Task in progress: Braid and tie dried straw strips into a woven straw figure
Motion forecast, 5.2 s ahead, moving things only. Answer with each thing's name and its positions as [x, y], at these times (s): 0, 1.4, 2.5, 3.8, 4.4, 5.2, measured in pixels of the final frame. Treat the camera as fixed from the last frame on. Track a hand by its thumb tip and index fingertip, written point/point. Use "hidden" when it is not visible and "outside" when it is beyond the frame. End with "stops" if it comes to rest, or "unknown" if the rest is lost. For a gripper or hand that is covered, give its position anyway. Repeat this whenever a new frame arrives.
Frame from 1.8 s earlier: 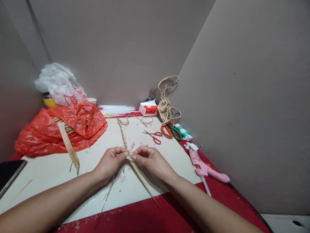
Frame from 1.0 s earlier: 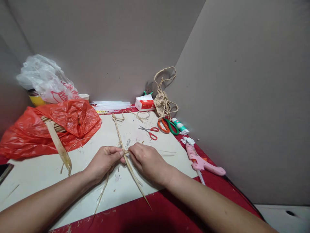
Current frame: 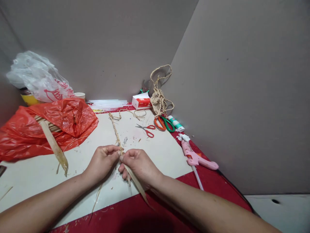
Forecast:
left hand: [123, 152]/[124, 155] [123, 150]/[126, 149] [126, 164]/[127, 155] [123, 153]/[124, 162] [123, 157]/[119, 164] [126, 153]/[120, 159]
right hand: [119, 154]/[124, 161] [118, 147]/[126, 158] [119, 155]/[120, 161] [123, 157]/[125, 164] [125, 157]/[129, 165] [120, 176]/[130, 188]

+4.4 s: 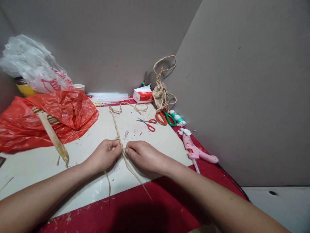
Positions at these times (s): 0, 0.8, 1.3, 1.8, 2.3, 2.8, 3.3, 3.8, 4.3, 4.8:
left hand: [124, 149]/[120, 157] [127, 146]/[121, 152] [126, 148]/[126, 157] [123, 153]/[121, 161] [129, 166]/[131, 162] [123, 154]/[124, 152] [122, 151]/[124, 160] [127, 151]/[125, 158] [128, 150]/[123, 159] [130, 151]/[123, 157]
right hand: [126, 150]/[130, 158] [121, 168]/[131, 180] [121, 147]/[127, 161] [123, 151]/[123, 157] [122, 156]/[125, 159] [122, 155]/[122, 158] [124, 154]/[124, 162] [130, 152]/[134, 160] [126, 160]/[125, 167] [135, 144]/[135, 152]

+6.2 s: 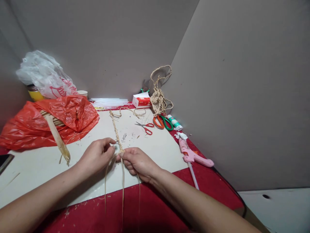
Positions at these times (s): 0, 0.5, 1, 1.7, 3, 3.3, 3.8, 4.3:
left hand: [117, 150]/[119, 149] [119, 155]/[120, 163] [121, 153]/[118, 163] [126, 152]/[122, 160] [120, 153]/[121, 152] [123, 153]/[120, 163] [123, 154]/[122, 161] [124, 154]/[119, 162]
right hand: [120, 155]/[120, 160] [121, 156]/[120, 164] [125, 156]/[127, 161] [128, 153]/[130, 161] [120, 156]/[122, 161] [120, 155]/[121, 163] [127, 169]/[133, 177] [123, 153]/[125, 160]

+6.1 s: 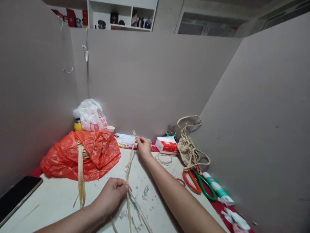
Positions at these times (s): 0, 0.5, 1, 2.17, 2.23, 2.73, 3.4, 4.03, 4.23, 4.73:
braided straw strips: [128, 172] [122, 164] [127, 181] [125, 186] [125, 185] [117, 163] [125, 174] [125, 174] [132, 173] [135, 160]
left hand: [131, 184]/[129, 194] [127, 173]/[126, 180] [127, 172]/[128, 178] [123, 177]/[124, 182] [123, 177]/[124, 182] [114, 165]/[113, 170] [126, 175]/[124, 183] [128, 174]/[126, 179] [133, 174]/[131, 177] [138, 161]/[133, 159]
right hand: [137, 138]/[135, 140] [146, 152]/[144, 152] [136, 187]/[129, 188] [135, 186]/[137, 193] [140, 181]/[141, 189] [195, 144]/[191, 150] [152, 155]/[147, 148] [127, 168]/[130, 169] [131, 163]/[133, 166] [141, 154]/[139, 157]

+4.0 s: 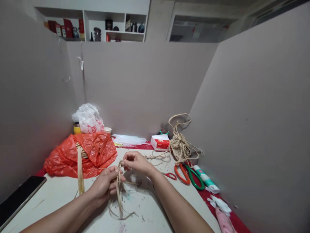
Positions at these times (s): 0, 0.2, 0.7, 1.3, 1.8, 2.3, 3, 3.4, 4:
braided straw strips: [120, 170] [125, 168] [126, 156] [131, 160] [130, 159] [127, 155] [125, 153] [125, 155] [128, 162]
left hand: [121, 169]/[121, 174] [126, 168]/[125, 172] [129, 157]/[125, 156] [132, 157]/[129, 158] [132, 162]/[132, 157] [128, 155]/[126, 147] [127, 156]/[127, 152] [125, 159]/[129, 157] [128, 165]/[134, 156]
right hand: [120, 164]/[124, 165] [123, 159]/[126, 162] [131, 150]/[130, 153] [133, 152]/[132, 154] [134, 156]/[133, 158] [134, 146]/[133, 148] [131, 154]/[127, 151] [129, 157]/[126, 154] [131, 161]/[132, 162]

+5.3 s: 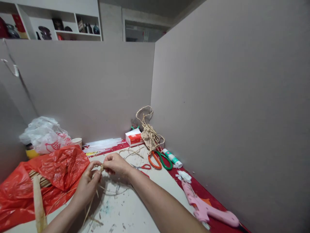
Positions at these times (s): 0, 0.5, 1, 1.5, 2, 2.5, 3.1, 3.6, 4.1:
braided straw strips: [101, 169] [106, 168] [105, 169] [108, 172] [109, 164] [109, 166] [110, 167] [109, 168] [103, 168]
left hand: [102, 170]/[102, 166] [104, 171]/[106, 166] [105, 175]/[103, 159] [107, 177]/[108, 168] [112, 163]/[111, 161] [108, 160]/[106, 162] [109, 161]/[106, 161] unknown
right hand: [104, 167]/[105, 168] [107, 161]/[108, 161] [108, 157]/[110, 157] [110, 159]/[111, 160] [107, 152]/[108, 151] [105, 156]/[106, 156] [106, 157]/[105, 157] [107, 157]/[108, 158] [106, 172]/[105, 171]

